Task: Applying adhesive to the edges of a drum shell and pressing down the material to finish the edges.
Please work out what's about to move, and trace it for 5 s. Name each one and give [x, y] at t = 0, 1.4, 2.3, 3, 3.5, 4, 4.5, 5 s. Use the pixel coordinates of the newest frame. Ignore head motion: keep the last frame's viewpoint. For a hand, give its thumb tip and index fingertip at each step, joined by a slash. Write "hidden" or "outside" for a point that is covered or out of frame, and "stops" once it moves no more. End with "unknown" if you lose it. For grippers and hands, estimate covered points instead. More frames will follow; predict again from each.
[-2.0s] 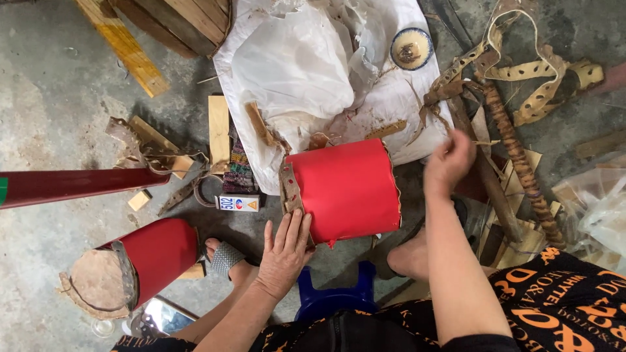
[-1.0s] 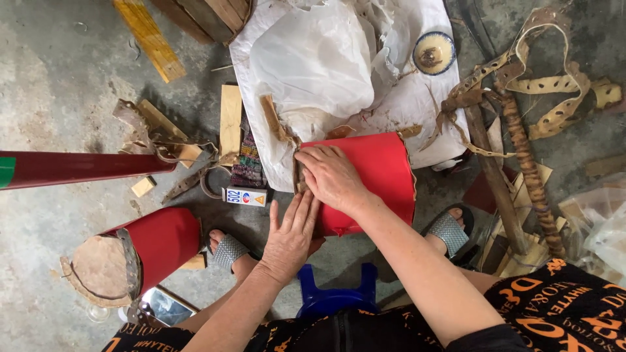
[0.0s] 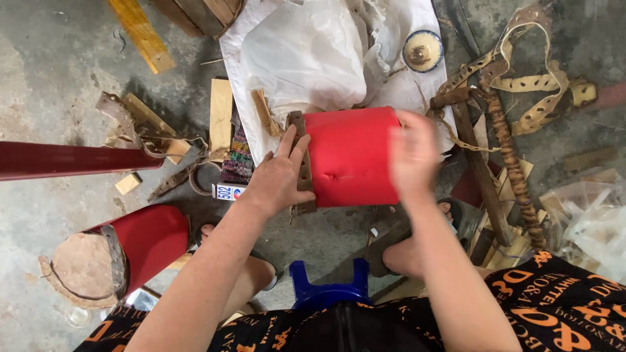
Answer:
red drum shell: [350, 157] [335, 155] [359, 208] [340, 170] [335, 163] stops
perforated leather strip: [301, 166] [280, 164] [278, 241] [284, 189] stops
left hand: [313, 201]/[307, 137] [295, 193]/[286, 126] [277, 205]/[288, 171] [284, 143]/[286, 127] [285, 141]/[279, 116] [285, 138]/[271, 115] [268, 130]/[255, 127] [281, 166]/[260, 136]
right hand: [391, 131]/[393, 116] [376, 129]/[381, 135] [395, 166]/[394, 161] [391, 167]/[388, 164] [382, 156]/[388, 154] [292, 211]/[293, 181] [290, 212]/[288, 179] [290, 210]/[286, 181]

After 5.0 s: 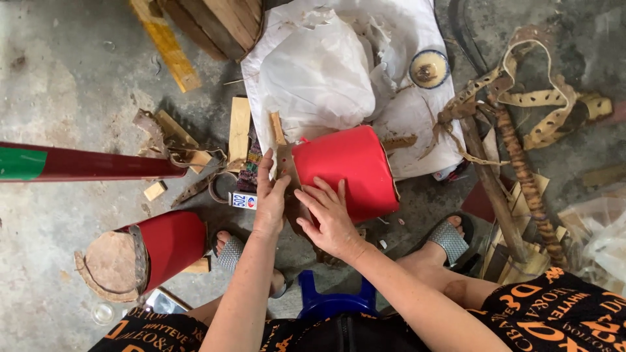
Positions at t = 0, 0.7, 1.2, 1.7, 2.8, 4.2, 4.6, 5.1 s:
perforated leather strip: [291, 198] [293, 196] [296, 202] [297, 202] [300, 199] [299, 210] [302, 217] [301, 222]
left hand: [289, 177]/[271, 149] [280, 141]/[286, 139] [291, 153]/[291, 151] [288, 159]/[299, 151] [280, 162]/[286, 141] [303, 175]/[293, 148] [316, 183]/[296, 151] [314, 184]/[296, 153]
right hand: [298, 219]/[294, 191] [304, 223]/[300, 200] [303, 228]/[302, 196] [307, 220]/[304, 194] [314, 219]/[312, 216] [460, 158]/[461, 156] [436, 174]/[451, 178] [438, 179]/[451, 180]

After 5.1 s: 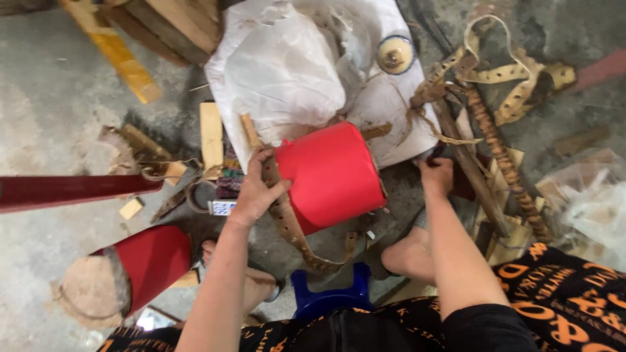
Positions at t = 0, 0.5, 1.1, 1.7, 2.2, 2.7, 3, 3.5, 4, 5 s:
small white glue bottle: hidden hidden hidden [464, 150] [316, 185] [305, 181] [304, 172] [302, 166] [295, 158] [322, 138]
left hand: [295, 180]/[274, 150] [291, 180]/[274, 150] [290, 178]/[273, 150] [288, 174]/[271, 147] [290, 171]/[274, 144] [287, 172]/[273, 143] [287, 172]/[272, 143] [275, 170]/[271, 145] stops
right hand: [421, 162]/[434, 162] [414, 162]/[428, 162] [416, 163]/[427, 162] [461, 152]/[467, 154] [323, 184]/[323, 178] [308, 183]/[311, 177] [307, 174]/[309, 169] [306, 166]/[308, 163] [298, 159]/[302, 156] [323, 142]/[323, 139]

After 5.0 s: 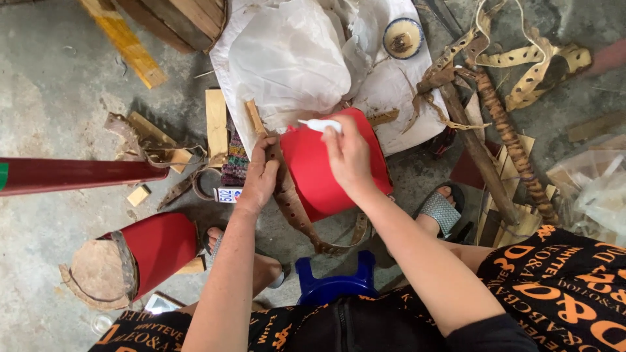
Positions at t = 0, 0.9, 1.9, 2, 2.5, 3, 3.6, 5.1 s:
perforated leather strip: [291, 202] [293, 207] [296, 212] [296, 212] [294, 209] [293, 208] [293, 209] [285, 191]
small white glue bottle: [323, 125] [309, 139] [308, 136] [311, 137] [389, 98] hidden hidden hidden
left hand: [276, 161]/[276, 138] [296, 185]/[285, 151] [302, 196]/[282, 147] [302, 197]/[282, 148] [301, 190]/[282, 146] [296, 177]/[283, 145] [293, 173]/[282, 146] [287, 190]/[257, 166]
right hand: [325, 131]/[325, 128] [314, 145]/[317, 136] [312, 143]/[315, 135] [314, 141]/[316, 133] [402, 99]/[405, 97] [414, 142]/[420, 135] [381, 122]/[391, 110] [363, 165]/[380, 162]

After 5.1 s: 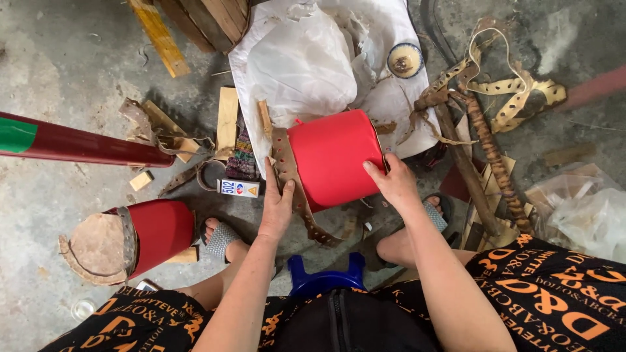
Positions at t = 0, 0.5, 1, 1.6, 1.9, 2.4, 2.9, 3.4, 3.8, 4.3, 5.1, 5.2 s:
red drum shell: [333, 160] [329, 172] [326, 179] [329, 168] [329, 167] [327, 170] [329, 168] [329, 169] [330, 170] [328, 171] stops
perforated leather strip: [291, 181] [276, 196] [280, 204] [283, 199] [296, 193] [298, 193] [287, 201] [281, 211] [283, 207] [281, 209] [279, 209] [275, 209]
small white glue bottle: hidden hidden hidden hidden hidden hidden hidden hidden hidden hidden [382, 102] [344, 121]
left hand: [292, 180]/[266, 155] [270, 166]/[248, 139] [273, 159]/[261, 143] [276, 145]/[264, 132] [270, 149]/[277, 138] [280, 191]/[290, 147] [280, 176]/[287, 145] [283, 184]/[280, 164] [276, 179]/[280, 159] [284, 179]/[278, 166] [273, 171]/[269, 164] [274, 171]/[271, 164]
right hand: [363, 164]/[378, 165] [356, 163]/[370, 151] [346, 156]/[364, 143] [297, 185]/[293, 162] [302, 181]/[299, 161] [302, 182]/[296, 160] [294, 181]/[296, 159] [295, 180]/[297, 157] [297, 182]/[295, 156] [383, 145]/[400, 143] [385, 111]/[385, 104] [352, 125]/[346, 117]

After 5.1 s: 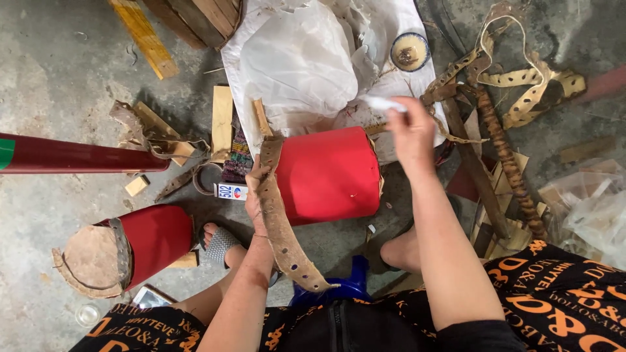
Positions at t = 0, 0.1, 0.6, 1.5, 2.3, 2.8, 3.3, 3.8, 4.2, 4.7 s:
small white glue bottle: [383, 104] [341, 126] [289, 161] [291, 144] [302, 144] [297, 152] [295, 156] [274, 145] [269, 154] [283, 154]
left hand: [269, 177]/[264, 171] [269, 177]/[266, 171] [268, 171]/[264, 171] [271, 172]/[265, 164] [277, 185]/[267, 181] [280, 207]/[275, 188] [286, 216]/[282, 176] [281, 215]/[281, 180] [278, 208]/[282, 178] [274, 206]/[281, 171]
right hand: [386, 113]/[386, 105] [351, 130]/[344, 122] [298, 162]/[292, 157] [296, 148]/[296, 143] [305, 150]/[307, 139] [300, 156]/[299, 146] [297, 161]/[296, 150] [277, 152]/[273, 135] [274, 161]/[266, 144] [286, 163]/[284, 139]

